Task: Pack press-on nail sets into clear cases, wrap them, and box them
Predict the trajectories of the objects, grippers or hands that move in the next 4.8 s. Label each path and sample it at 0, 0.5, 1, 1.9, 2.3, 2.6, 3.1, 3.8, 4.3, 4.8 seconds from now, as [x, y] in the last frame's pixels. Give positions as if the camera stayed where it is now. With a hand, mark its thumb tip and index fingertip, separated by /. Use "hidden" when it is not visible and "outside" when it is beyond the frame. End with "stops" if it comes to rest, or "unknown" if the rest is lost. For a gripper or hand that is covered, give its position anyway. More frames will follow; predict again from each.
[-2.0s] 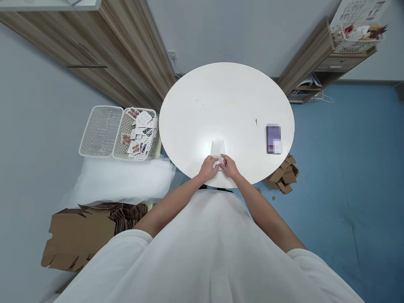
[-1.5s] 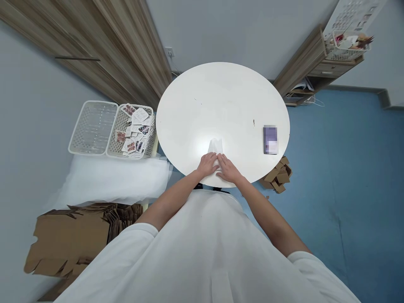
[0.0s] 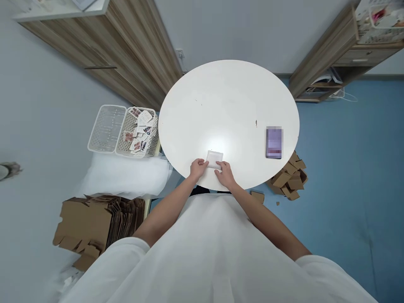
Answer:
white foam-wrapped nail case: [215, 159] [196, 153] [170, 132] [167, 130] stops
brown cardboard mailer box: [82, 225] [82, 225] [82, 225] [82, 225] [82, 225] [82, 225] [82, 225] [93, 226] [87, 226] [79, 230]
left hand: [208, 162]/[205, 162] [190, 158]/[190, 153] [167, 144]/[166, 137] [166, 143]/[164, 136] [168, 145]/[163, 137] [169, 156]/[168, 149] [153, 196]/[151, 186] [103, 250]/[103, 242] [99, 242]/[107, 238] [83, 252]/[90, 245]
right hand: [217, 172]/[217, 163] [201, 162]/[198, 156] [176, 141]/[174, 136] [169, 139]/[171, 133] [169, 143]/[173, 132] [181, 150]/[185, 138] [155, 181]/[152, 177] [104, 216]/[101, 210] [88, 209]/[93, 204] [86, 236]/[94, 218]

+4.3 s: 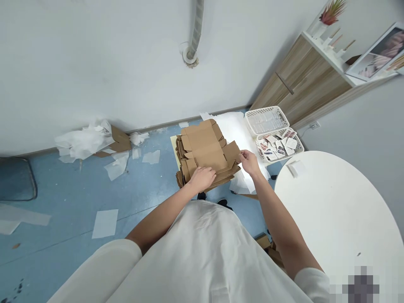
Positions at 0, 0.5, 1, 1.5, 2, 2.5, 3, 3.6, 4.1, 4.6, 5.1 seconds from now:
brown cardboard mailer box: [208, 151] [210, 150] [218, 155] [270, 169] [317, 215] [318, 228] [312, 224] [317, 226] [312, 223] [312, 224] [308, 219]
left hand: [216, 176]/[214, 176] [211, 172]/[213, 171] [226, 187]/[225, 185] [256, 188]/[247, 162] [300, 217]/[297, 197] [309, 219]/[307, 198] [298, 204]/[298, 201] [305, 234]/[312, 223] [299, 225]/[313, 225] [297, 224]/[318, 222] [296, 213]/[302, 197]
right hand: [240, 155]/[237, 153] [229, 170]/[231, 161] [246, 166]/[242, 158] [311, 197]/[308, 187] [363, 267]/[361, 256] [354, 278]/[342, 268] [333, 270]/[321, 265] [347, 254]/[346, 254] [339, 242]/[332, 242] [321, 244]/[338, 240] [303, 243]/[324, 234]

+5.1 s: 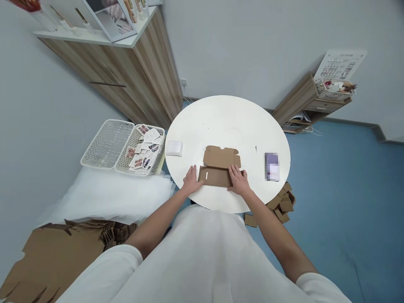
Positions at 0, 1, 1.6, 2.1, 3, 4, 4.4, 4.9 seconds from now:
left hand: [203, 181]/[196, 164] [202, 181]/[203, 169] [202, 179]/[202, 177] [201, 180]/[200, 177] [210, 190]/[208, 165] [212, 192]/[210, 166] [215, 191]/[211, 168] [216, 184]/[212, 174]
right hand: [228, 189]/[229, 167] [226, 189]/[224, 171] [222, 192]/[221, 170] [224, 195]/[222, 172] [243, 181]/[250, 171] [232, 182]/[234, 179] [234, 184]/[236, 180] [236, 183]/[239, 181]

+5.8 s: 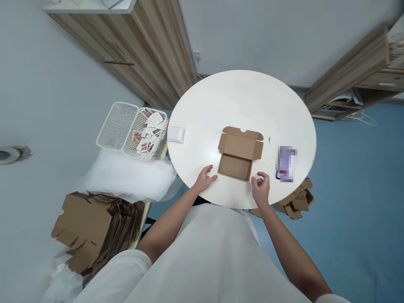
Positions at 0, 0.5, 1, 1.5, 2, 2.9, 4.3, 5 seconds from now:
white foam-wrapped nail case: [176, 135] [176, 135] [177, 135] [187, 145] [234, 161] [234, 167] hidden hidden
brown cardboard mailer box: [239, 154] [239, 154] [239, 154] [239, 154] [239, 154] [239, 154] [224, 169] [223, 169]
left hand: [216, 176]/[212, 166] [173, 147]/[169, 143] [171, 137]/[172, 134] [183, 149]/[182, 146] [227, 166]/[226, 159] [225, 167]/[226, 157] [209, 159]/[212, 158] [212, 181]/[212, 163]
right hand: [254, 179]/[257, 174] [193, 157]/[197, 155] [180, 137]/[184, 134] [191, 149]/[194, 146] [239, 169]/[242, 163] [243, 171]/[245, 164] [243, 169]/[240, 165] [233, 186]/[240, 172]

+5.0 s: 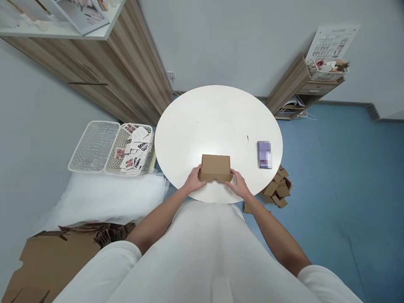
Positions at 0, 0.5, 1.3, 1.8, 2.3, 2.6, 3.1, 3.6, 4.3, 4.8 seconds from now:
brown cardboard mailer box: [215, 168] [215, 167] [215, 168] [215, 166] [216, 177] [219, 177] [292, 199] [323, 183] hidden hidden
left hand: [208, 181]/[204, 165] [204, 165]/[200, 156] [202, 166]/[199, 161] [202, 168]/[202, 164] [206, 179]/[205, 168] [212, 175]/[209, 167] [288, 195]/[281, 184] [307, 197]/[300, 184] [218, 182]/[217, 176] [180, 193]/[178, 186]
right hand: [227, 181]/[230, 168] [231, 163]/[228, 168] [231, 167]/[230, 163] [230, 171]/[229, 169] [228, 183]/[234, 178] [231, 182]/[235, 177] [302, 204]/[303, 203] [318, 205]/[326, 205] [241, 180]/[238, 179] [194, 187]/[195, 184]

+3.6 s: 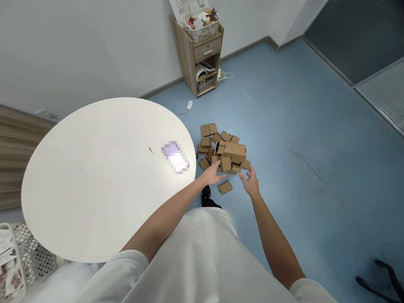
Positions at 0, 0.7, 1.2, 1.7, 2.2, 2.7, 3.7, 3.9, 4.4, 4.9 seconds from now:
card of reddish press-on nails: [12, 286] [12, 286] [12, 286] [12, 286] [12, 286] [20, 281] [22, 276] [46, 264] [82, 251] [58, 257]
left hand: [226, 176]/[221, 163] [123, 234]/[126, 223] [84, 283]/[86, 269] outside [6, 300]/[9, 289] [24, 287]/[22, 279] [17, 286]/[36, 274] [39, 271]/[54, 261] [63, 257]/[72, 245] [46, 266]/[55, 258]
right hand: [241, 174]/[250, 166] [147, 214]/[152, 208] [90, 269]/[101, 255] [38, 280]/[40, 274] [21, 283]/[12, 286] [29, 281]/[20, 280] [37, 278]/[15, 275] [61, 268]/[45, 259] [74, 242]/[81, 238] [62, 255]/[75, 243]

